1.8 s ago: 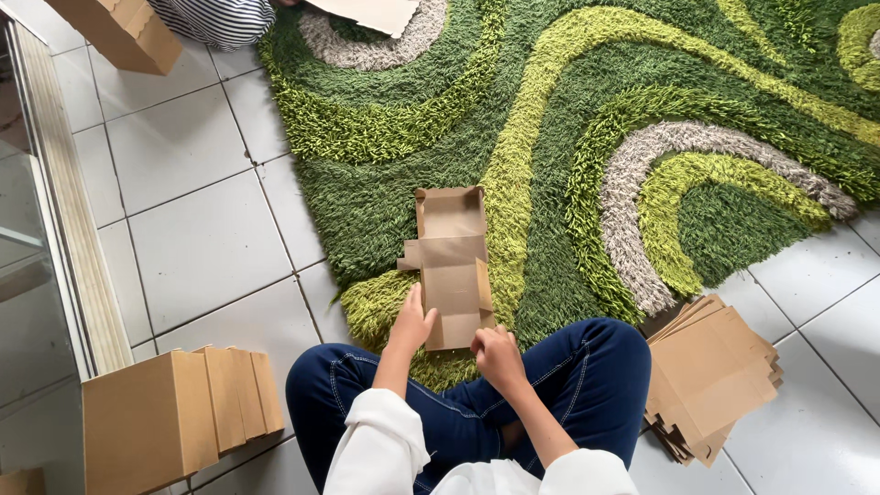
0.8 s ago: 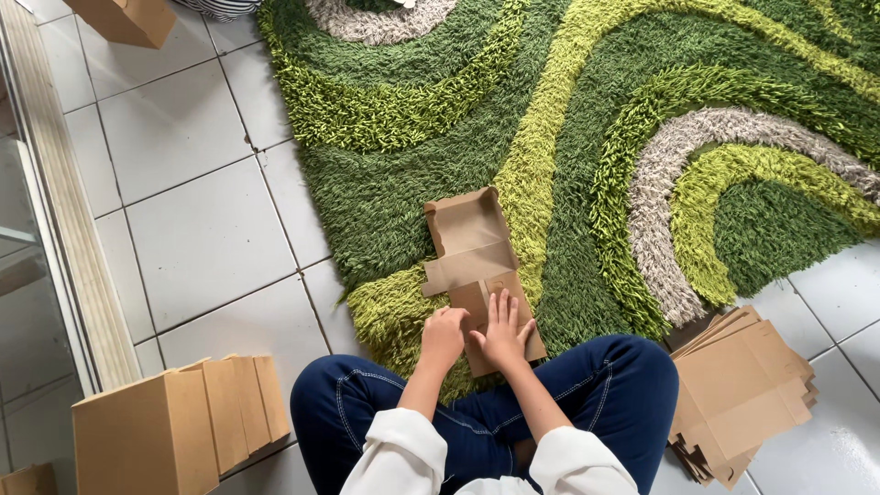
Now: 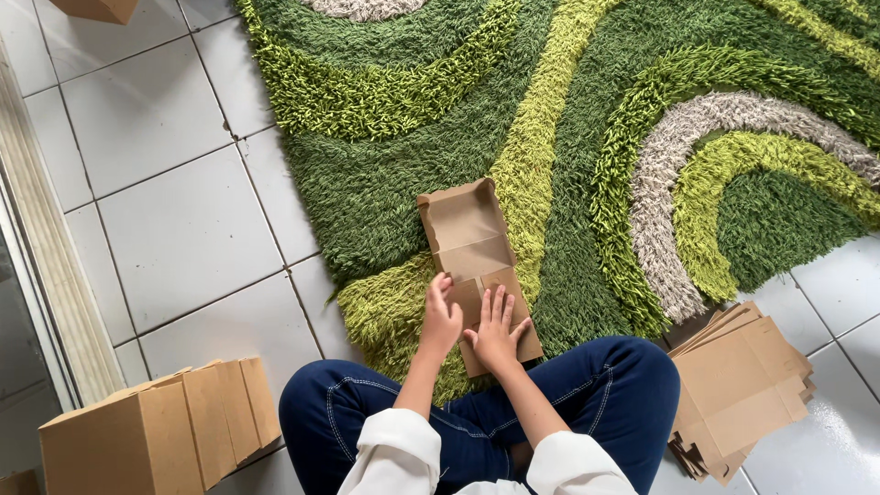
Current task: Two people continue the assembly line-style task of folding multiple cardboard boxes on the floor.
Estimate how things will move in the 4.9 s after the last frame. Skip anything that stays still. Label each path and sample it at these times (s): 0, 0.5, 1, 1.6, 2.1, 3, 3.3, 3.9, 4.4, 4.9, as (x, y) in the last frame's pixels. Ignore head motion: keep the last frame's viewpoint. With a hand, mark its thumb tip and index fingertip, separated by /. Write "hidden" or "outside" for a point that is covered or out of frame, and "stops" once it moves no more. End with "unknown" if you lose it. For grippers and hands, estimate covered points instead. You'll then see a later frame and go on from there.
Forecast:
left hand: (453, 310)/(442, 275) (461, 320)/(460, 281) (475, 327)/(464, 297) (467, 322)/(464, 295) (466, 332)/(468, 311) stops
right hand: (466, 332)/(488, 291) (470, 330)/(485, 287) (474, 302)/(445, 277) (464, 289)/(441, 264) (454, 282)/(435, 257) (456, 302)/(441, 281) (459, 302)/(439, 278) (450, 284)/(432, 261) (454, 300)/(438, 279) (456, 299)/(438, 273)

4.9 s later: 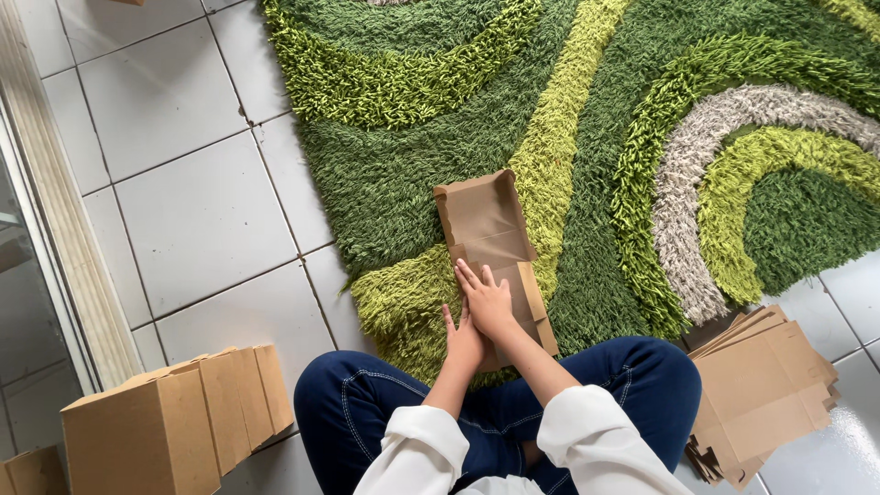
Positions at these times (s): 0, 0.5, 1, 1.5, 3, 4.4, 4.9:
partly folded brown cardboard box: (494, 267) (495, 263) (494, 265) (493, 265) (475, 259) (474, 265) (470, 270)
left hand: (490, 334)/(488, 307) (488, 331)/(487, 308) (488, 336)/(487, 309) (486, 335)/(487, 308) (483, 320)/(487, 289) (471, 326)/(486, 294) (476, 340)/(483, 300)
right hand: (474, 296)/(457, 269) (469, 275)/(452, 252) (473, 289)/(457, 265) (473, 297)/(458, 273) (510, 305)/(498, 267) (513, 366)/(507, 335) (509, 340)/(504, 343)

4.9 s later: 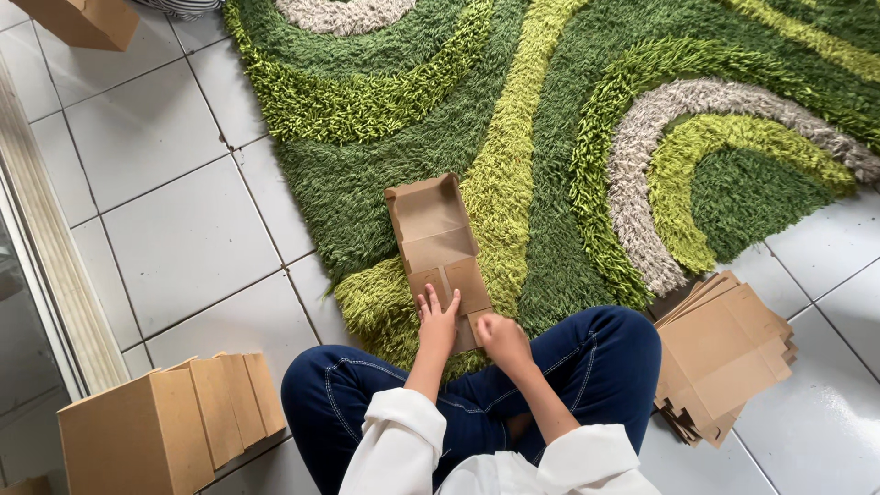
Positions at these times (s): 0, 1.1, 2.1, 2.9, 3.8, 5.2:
right hand: (482, 322)/(478, 326) (469, 275)/(459, 235) (478, 311)/(466, 275) (482, 343)/(473, 325) (481, 353)/(473, 337) (476, 340)/(474, 328)

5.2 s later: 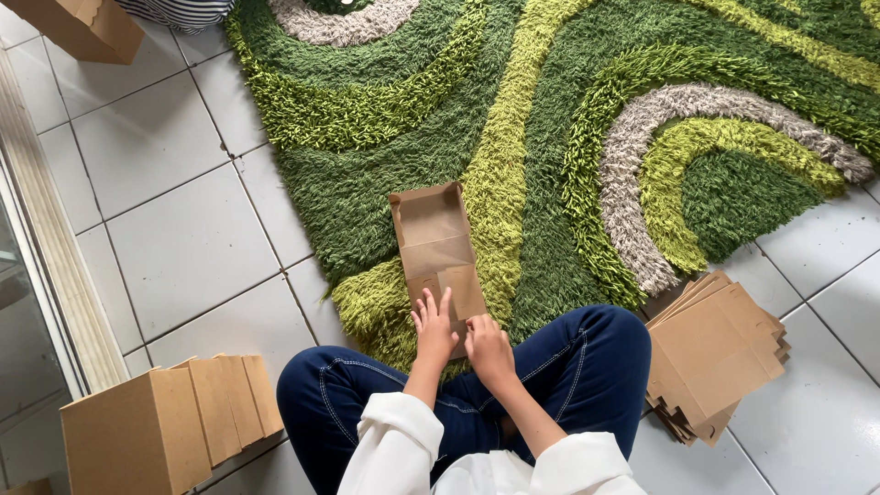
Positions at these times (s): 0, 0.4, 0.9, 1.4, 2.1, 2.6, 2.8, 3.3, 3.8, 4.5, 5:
partly folded brown cardboard box: (440, 268) (439, 270) (438, 270) (445, 262) (443, 260) (441, 259) (442, 255) stops
left hand: (452, 336)/(447, 290) (435, 320)/(408, 302) (436, 320)/(424, 314) (424, 317)/(419, 308) (447, 331)/(433, 322) (452, 332)/(437, 323) (449, 327)/(432, 322) (451, 323)/(435, 319) (454, 326)/(435, 319) (447, 323)/(430, 317) (446, 322)/(430, 319)
right hand: (471, 338)/(469, 326) (457, 339)/(464, 337) (451, 345)/(459, 343) (448, 357)/(456, 346) (463, 318)/(463, 323) (449, 319)/(451, 319) stops

